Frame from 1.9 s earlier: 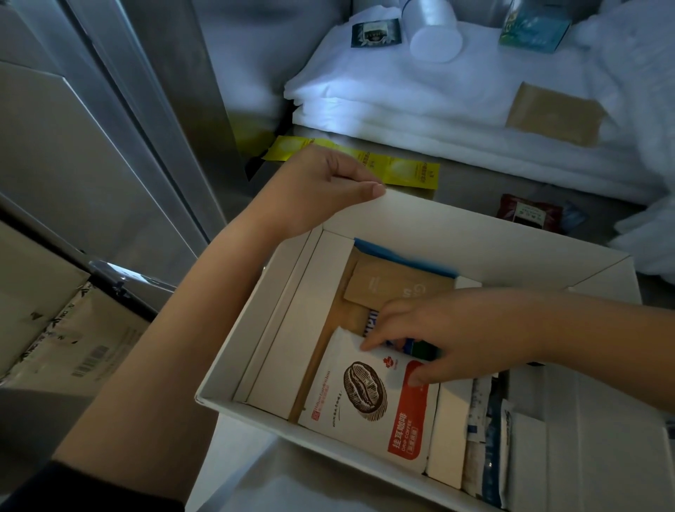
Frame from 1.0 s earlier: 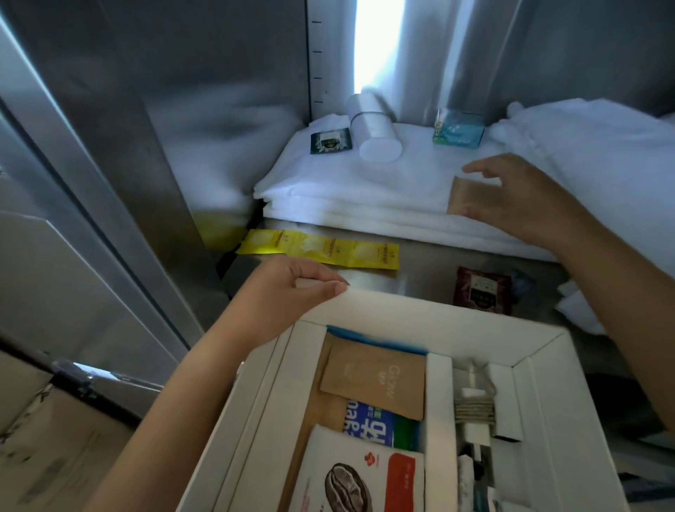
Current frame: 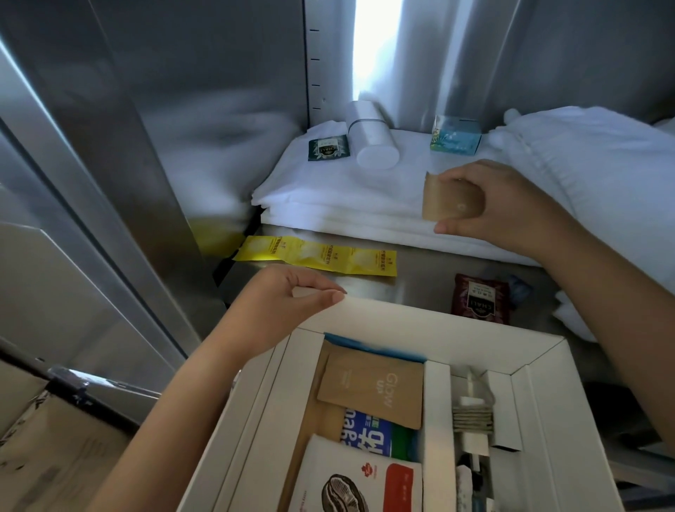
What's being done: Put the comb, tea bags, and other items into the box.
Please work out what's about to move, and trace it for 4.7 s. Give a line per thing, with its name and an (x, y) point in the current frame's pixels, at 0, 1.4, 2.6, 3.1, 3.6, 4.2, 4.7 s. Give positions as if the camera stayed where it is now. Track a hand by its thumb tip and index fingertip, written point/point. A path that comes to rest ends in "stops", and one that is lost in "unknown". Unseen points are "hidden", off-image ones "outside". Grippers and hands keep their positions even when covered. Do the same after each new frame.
brown kraft paper sachet: (456, 198) (357, 439) (373, 447) stops
dark red tea bag: (481, 299) (481, 299) (481, 299) (481, 299) (481, 299) (476, 295) (480, 271)
right hand: (432, 231)/(436, 178) (338, 476)/(354, 406) (399, 471)/(333, 427) (423, 340)/(391, 309) (469, 298)/(460, 256) (462, 324)/(456, 268) (466, 299)/(462, 237)

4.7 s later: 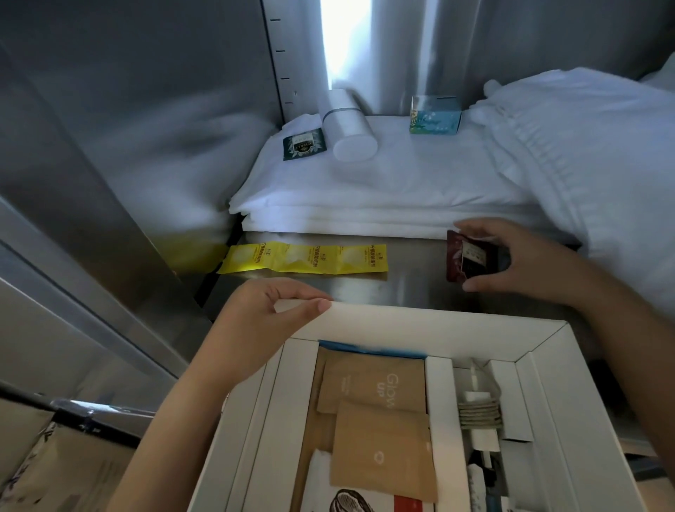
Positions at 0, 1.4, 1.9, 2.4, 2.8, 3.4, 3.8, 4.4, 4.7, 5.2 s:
dark red tea bag: (472, 259) (369, 423) (359, 401) (351, 383) stops
gray and blue sachet: (490, 282) (490, 282) (490, 282) (490, 282) (490, 282) (490, 282) (493, 262) (486, 266) (480, 248) (421, 289)
right hand: (461, 289)/(451, 224) (385, 437)/(309, 410) unknown

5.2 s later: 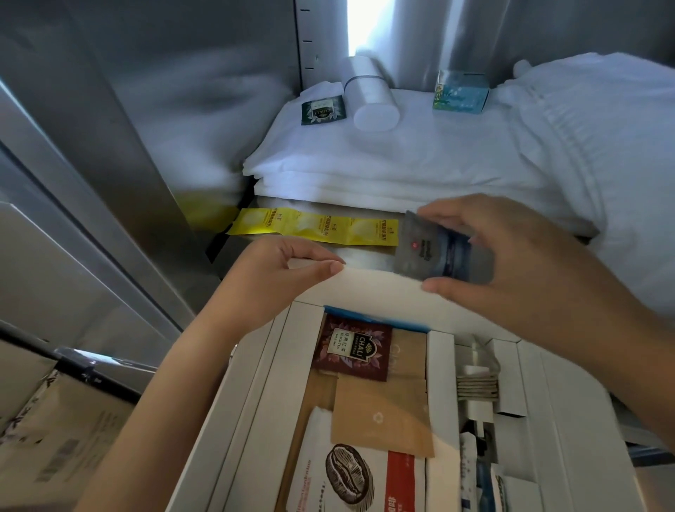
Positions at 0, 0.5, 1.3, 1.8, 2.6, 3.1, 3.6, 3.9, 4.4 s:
gray and blue sachet: (440, 253) (401, 350) (396, 374) (392, 348) stops
dark green tea bag: (323, 110) (323, 110) (323, 110) (323, 110) (323, 110) (323, 110) (320, 106) (319, 116) (333, 148)
right hand: (421, 289)/(412, 213) (380, 382)/(356, 321) (398, 406)/(370, 375) (403, 408)/(368, 358) (397, 223)/(379, 206) (333, 146)/(331, 114) (293, 144)/(310, 114) (297, 153)/(312, 128) (334, 166)/(329, 134)

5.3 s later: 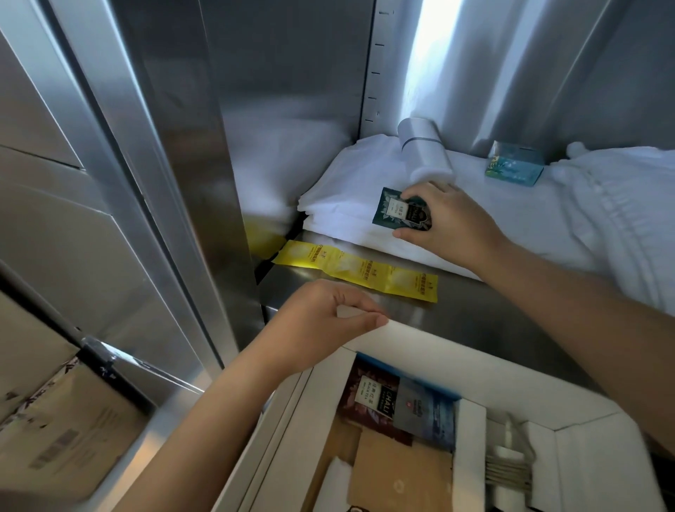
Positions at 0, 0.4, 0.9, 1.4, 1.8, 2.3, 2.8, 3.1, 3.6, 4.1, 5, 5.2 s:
dark green tea bag: (403, 210) (440, 255) (402, 453) (366, 459) stops
right hand: (394, 233)/(404, 197) (430, 289)/(432, 234) outside/(363, 417) (359, 495)/(338, 417) (387, 504)/(334, 468) outside/(332, 470) (409, 426)/(374, 413) (458, 258)/(440, 240) (480, 188)/(504, 161) (479, 171)/(502, 153) (496, 197)/(502, 174) (499, 202)/(504, 176)

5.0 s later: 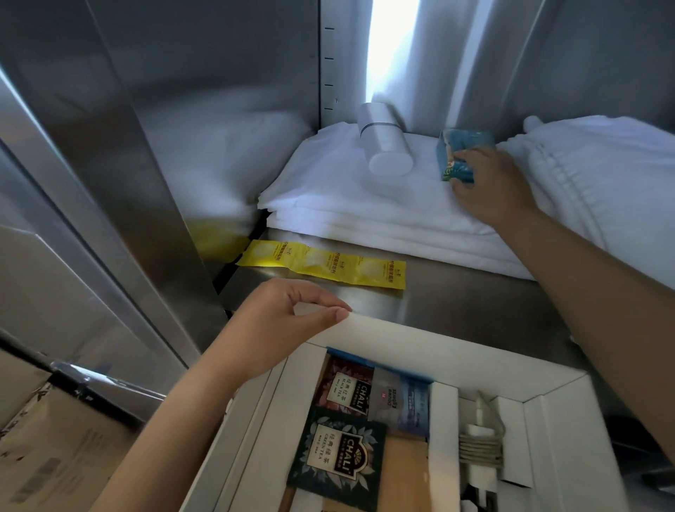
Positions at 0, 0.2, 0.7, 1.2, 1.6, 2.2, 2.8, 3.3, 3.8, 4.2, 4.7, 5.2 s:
light blue toiletry kit box: (465, 153) (468, 152) (463, 152) (455, 160) (453, 170) (452, 182) (451, 250) (406, 398) (341, 414) (319, 397) (325, 390) (329, 386)
left hand: (346, 309)/(355, 308) (346, 310)/(355, 307) (345, 309)/(355, 307) (345, 309)/(355, 309) (345, 310)/(353, 308) (345, 310)/(354, 307) (343, 310)/(353, 305) (335, 303)/(343, 298) (336, 302)/(338, 297) (337, 299)/(336, 295) stops
right hand: (455, 179)/(460, 155) (458, 183)/(462, 157) (444, 172)/(474, 152) (450, 181)/(472, 154) (443, 178)/(468, 160) (441, 194)/(469, 161) (441, 279)/(460, 210) (419, 495)/(400, 371) (337, 481)/(330, 402) (309, 459)/(306, 386) (328, 450)/(331, 390) (366, 455)/(347, 397)

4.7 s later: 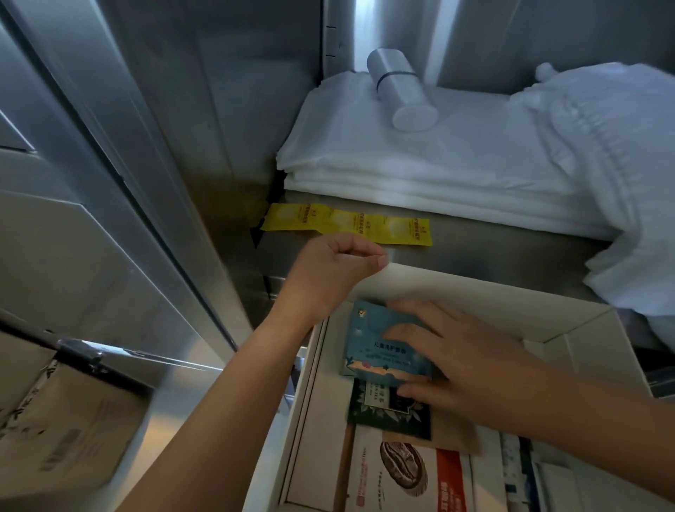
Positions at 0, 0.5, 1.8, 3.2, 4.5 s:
light blue toiletry kit box: (387, 342) (383, 339) (367, 328) stops
strip of yellow sachets: (347, 223) (347, 223) (347, 223) (389, 232) (397, 231)
left hand: (387, 258)/(389, 254) (385, 258)/(386, 254) (385, 257)/(385, 255) (378, 234)/(372, 197) (379, 227)/(380, 181)
right hand: (398, 393)/(386, 342) (423, 394)/(399, 347) (430, 300)/(414, 287) (439, 256)/(432, 227) (446, 235)/(435, 211)

